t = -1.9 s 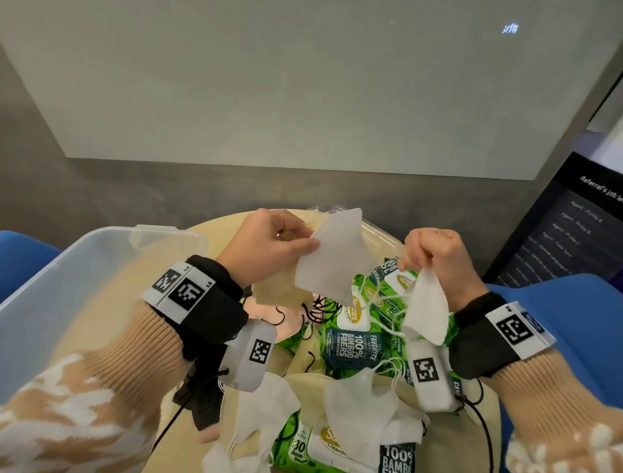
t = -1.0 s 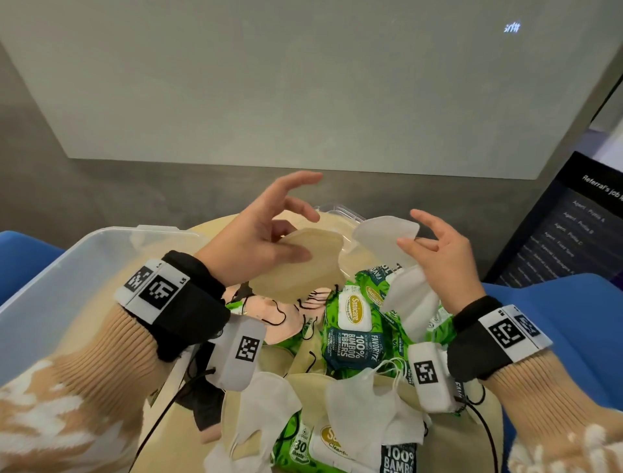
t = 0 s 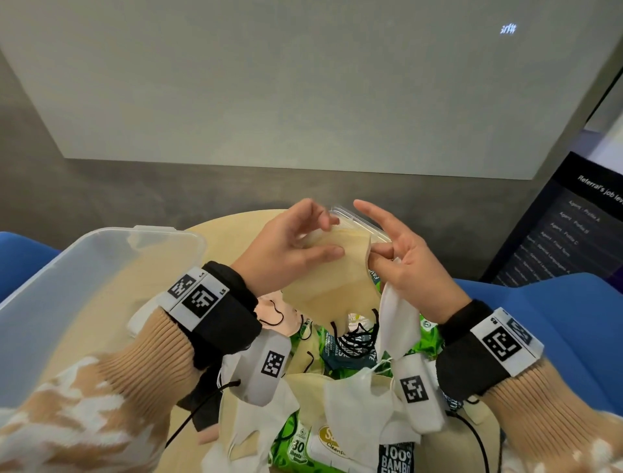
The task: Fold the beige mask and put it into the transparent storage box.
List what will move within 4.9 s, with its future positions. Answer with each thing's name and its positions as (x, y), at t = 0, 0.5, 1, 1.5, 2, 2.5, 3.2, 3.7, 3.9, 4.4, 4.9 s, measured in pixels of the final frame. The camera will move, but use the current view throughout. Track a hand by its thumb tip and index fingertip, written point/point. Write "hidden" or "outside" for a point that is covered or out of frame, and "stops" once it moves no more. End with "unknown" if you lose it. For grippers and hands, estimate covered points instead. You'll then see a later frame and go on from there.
beige mask stack with black ear loops: (333, 273) (334, 289) (302, 257) (312, 292) (335, 246) (318, 277) (342, 284) (354, 274) (355, 274) (355, 269) (356, 267)
white folded mask: (397, 320) (382, 293) (405, 243) (341, 260) (342, 270) (381, 262) hidden hidden hidden hidden hidden
left hand: (346, 252)/(327, 231) (370, 281)/(364, 273) (322, 220)/(316, 236) (336, 239)/(337, 248) (350, 241)/(344, 241) (336, 246)/(319, 246) (349, 245)/(340, 230) (339, 318)/(341, 238) (328, 304)/(336, 241) (337, 290)/(337, 221) (352, 245)/(343, 231)
right hand: (356, 251)/(353, 201) (387, 220)/(401, 204) (386, 232)/(406, 218) (336, 270)/(355, 246) (360, 239)/(370, 231) (385, 240)/(386, 228) (366, 252)/(357, 215) (372, 239)/(383, 202) (364, 238)/(383, 205) (358, 242)/(395, 197) (363, 239)/(406, 190)

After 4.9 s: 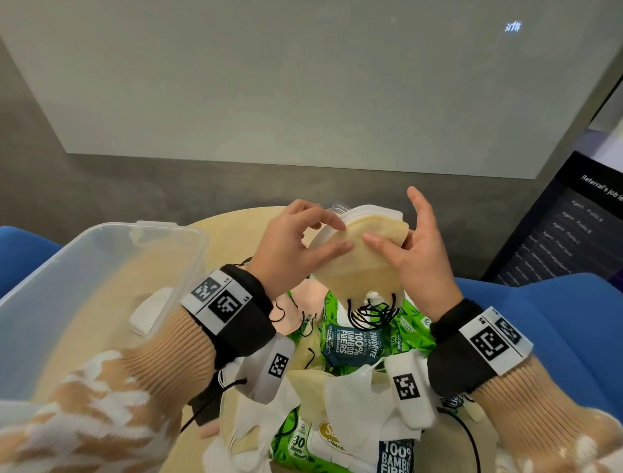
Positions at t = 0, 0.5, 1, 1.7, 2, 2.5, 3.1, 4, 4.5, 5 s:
beige mask stack with black ear loops: (358, 263) (354, 268) (351, 261) (346, 272) (345, 271) (342, 278) (357, 267) (357, 260) (354, 263) (351, 266)
left hand: (354, 242)/(346, 227) (350, 234)/(342, 231) (343, 228)/(340, 225) (358, 233)/(346, 236) (351, 227)/(344, 233) (353, 229)/(351, 227) (323, 283)/(333, 260) (339, 228)/(342, 227) (348, 237)/(342, 227) (347, 238)/(339, 239)
right hand: (366, 236)/(409, 187) (359, 236)/(387, 188) (385, 236)/(382, 195) (372, 236)/(369, 195) (371, 238)/(369, 200) (341, 259)/(356, 208) (357, 241)/(384, 208) (358, 247)/(389, 196) (353, 249)/(381, 193) (347, 254)/(375, 196)

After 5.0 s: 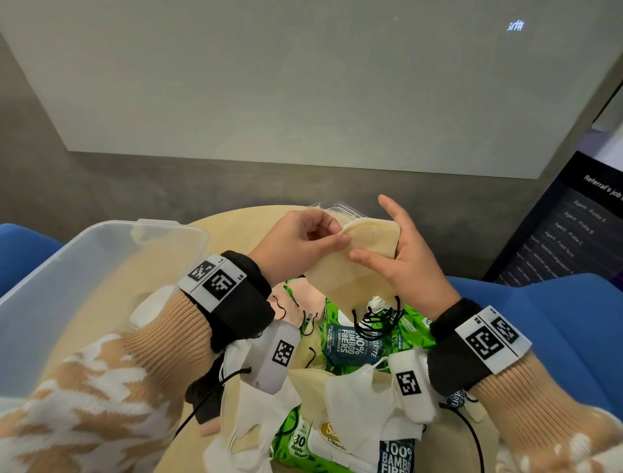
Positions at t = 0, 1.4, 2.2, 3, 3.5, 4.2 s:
beige mask stack with black ear loops: (352, 265) (345, 267) (353, 272) (339, 259) (323, 246) (326, 239)
left hand: (349, 237)/(341, 239) (346, 223)/(345, 221) (310, 290)/(321, 263) (335, 252)/(333, 238) (308, 239)/(319, 227) (316, 231)/(331, 223)
right hand: (349, 254)/(377, 195) (342, 254)/(359, 203) (345, 254)/(376, 210) (356, 297)/(362, 235) (357, 271)/(374, 233) (352, 271)/(371, 232)

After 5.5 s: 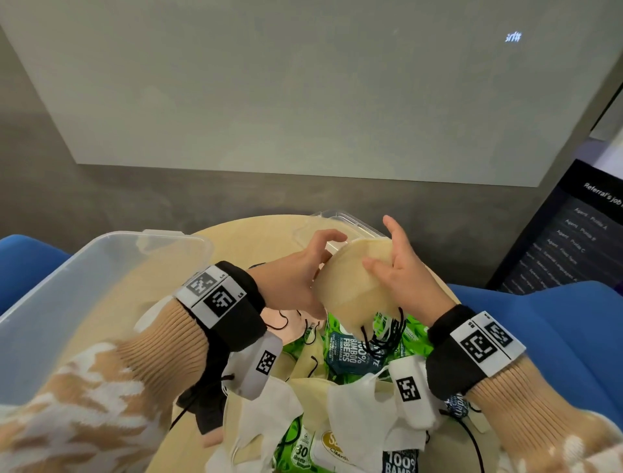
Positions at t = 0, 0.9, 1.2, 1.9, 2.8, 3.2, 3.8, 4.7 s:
beige mask stack with black ear loops: (355, 281) (330, 269) (321, 265) (314, 304) (310, 305) (306, 294) (328, 264) (328, 250)
white folded mask: (364, 419) (364, 419) (364, 419) (361, 412) (397, 445) (381, 385) (356, 300) (369, 288)
left hand: (329, 316)/(347, 239) (327, 276)/(333, 267) (314, 269)/(321, 258) (315, 305)/(320, 296) (309, 304)/(313, 297) (299, 289)/(311, 285) (348, 278)/(341, 281) (340, 264)/(338, 265)
right hand: (361, 255)/(380, 213) (353, 301)/(373, 244) (357, 312)/(374, 257) (367, 434)/(341, 388) (389, 459)/(366, 388) (363, 378)/(354, 344) (350, 277)/(359, 241) (375, 263)/(382, 260)

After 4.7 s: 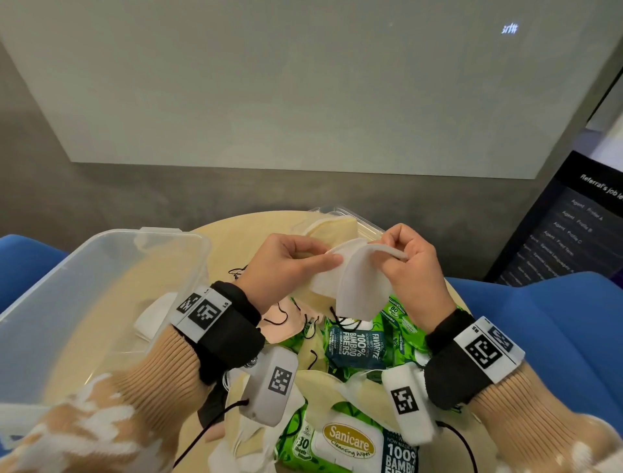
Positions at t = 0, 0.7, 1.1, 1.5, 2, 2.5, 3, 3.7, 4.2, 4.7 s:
beige mask stack with black ear loops: (326, 244) (310, 240) (304, 254) (316, 243) (317, 243) (331, 276) (341, 275) (337, 278) (307, 262) (327, 260)
white folded mask: (368, 281) (396, 311) (395, 295) (380, 310) (394, 307) (404, 315) (395, 329) (401, 322) (362, 296) (351, 286)
white folded mask: (331, 271) (328, 262) (378, 226) (339, 253) (347, 267) (380, 256) (343, 227) (332, 233) hidden hidden
left hand: (339, 257)/(336, 259) (322, 246)/(312, 254) (323, 222)/(323, 247) (331, 244)/(335, 241) (331, 237)/(338, 228) (336, 247)/(340, 243) (345, 239)/(343, 242) (336, 246)/(330, 228) (320, 251)/(321, 236) (345, 264)/(342, 258)
right hand: (373, 256)/(380, 253) (345, 267)/(366, 226) (379, 234)/(388, 229) (344, 254)/(359, 229) (360, 247)/(367, 246) (377, 249)/(373, 241) (361, 258)/(346, 234) (379, 251)/(359, 231) (358, 274)/(377, 216) (352, 266)/(362, 231)

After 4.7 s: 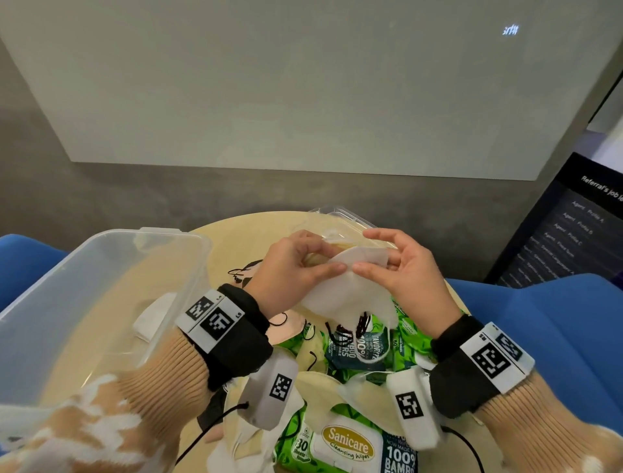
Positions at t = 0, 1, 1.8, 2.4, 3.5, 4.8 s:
beige mask stack with black ear loops: (326, 261) (346, 291) (348, 292) (343, 284) (314, 261) (335, 280)
white folded mask: (350, 288) (365, 244) (358, 242) hidden hidden hidden
green Sanicare wipes pack: (411, 327) (411, 327) (411, 327) (411, 327) (410, 296) (380, 308)
left hand: (344, 265)/(342, 260) (349, 255)/(351, 240) (344, 251)/(341, 241) (345, 252)/(339, 244) (310, 264)/(320, 264) (332, 278)/(336, 279)
right hand: (352, 268)/(361, 232) (372, 265)/(366, 223) (351, 251)/(372, 211) (352, 270)/(359, 225) (402, 325)/(443, 285) (476, 375)/(474, 349)

